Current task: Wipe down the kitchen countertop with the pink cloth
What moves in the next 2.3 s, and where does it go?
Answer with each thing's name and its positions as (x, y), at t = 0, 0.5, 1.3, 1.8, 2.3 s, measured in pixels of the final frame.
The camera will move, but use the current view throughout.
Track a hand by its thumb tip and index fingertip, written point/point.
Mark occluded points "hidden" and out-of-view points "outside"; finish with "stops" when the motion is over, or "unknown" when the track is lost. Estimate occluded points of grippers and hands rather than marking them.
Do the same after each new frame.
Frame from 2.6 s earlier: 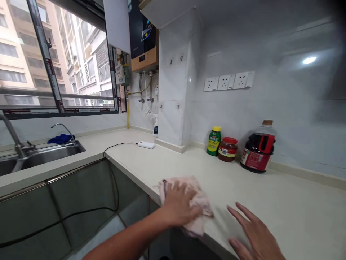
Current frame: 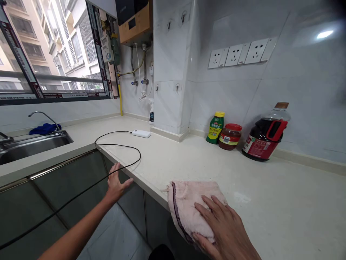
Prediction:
pink cloth: (196, 209) (195, 210) (182, 198) (248, 244) (291, 247)
left hand: (131, 178)/(122, 166) (116, 175)/(113, 174) (167, 172)/(166, 174) (168, 173)/(167, 171) (166, 169)/(166, 163)
right hand: (200, 229)/(195, 207) (201, 228)/(195, 207) (169, 211)/(172, 184) outside/(245, 247) (276, 258)/(273, 226)

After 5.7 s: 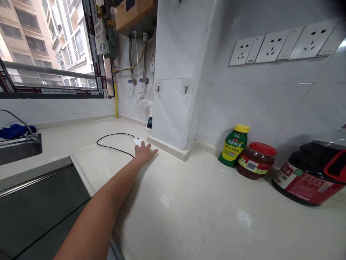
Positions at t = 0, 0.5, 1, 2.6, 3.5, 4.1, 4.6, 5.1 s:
pink cloth: hidden hidden outside outside hidden outside (219, 202) (264, 245)
left hand: (158, 149)/(151, 146) (183, 171)/(174, 159) (142, 204)/(144, 196) (135, 194)/(142, 189) (163, 224)/(166, 208) (163, 234)/(166, 213) (164, 226)/(165, 209) (163, 218)/(161, 200)

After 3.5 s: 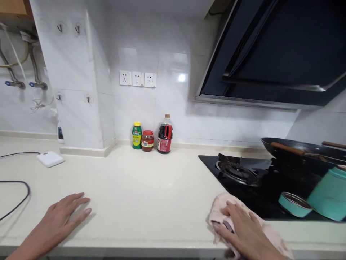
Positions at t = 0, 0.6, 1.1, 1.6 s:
pink cloth: (238, 220) (193, 169) (129, 175) (146, 182)
left hand: (83, 213)/(87, 201) (84, 219)/(85, 204) (81, 211)/(83, 200) (79, 205)/(78, 197)
right hand: (219, 222)/(221, 212) (179, 162)/(183, 160) (106, 176)/(112, 168) (131, 181)/(132, 173)

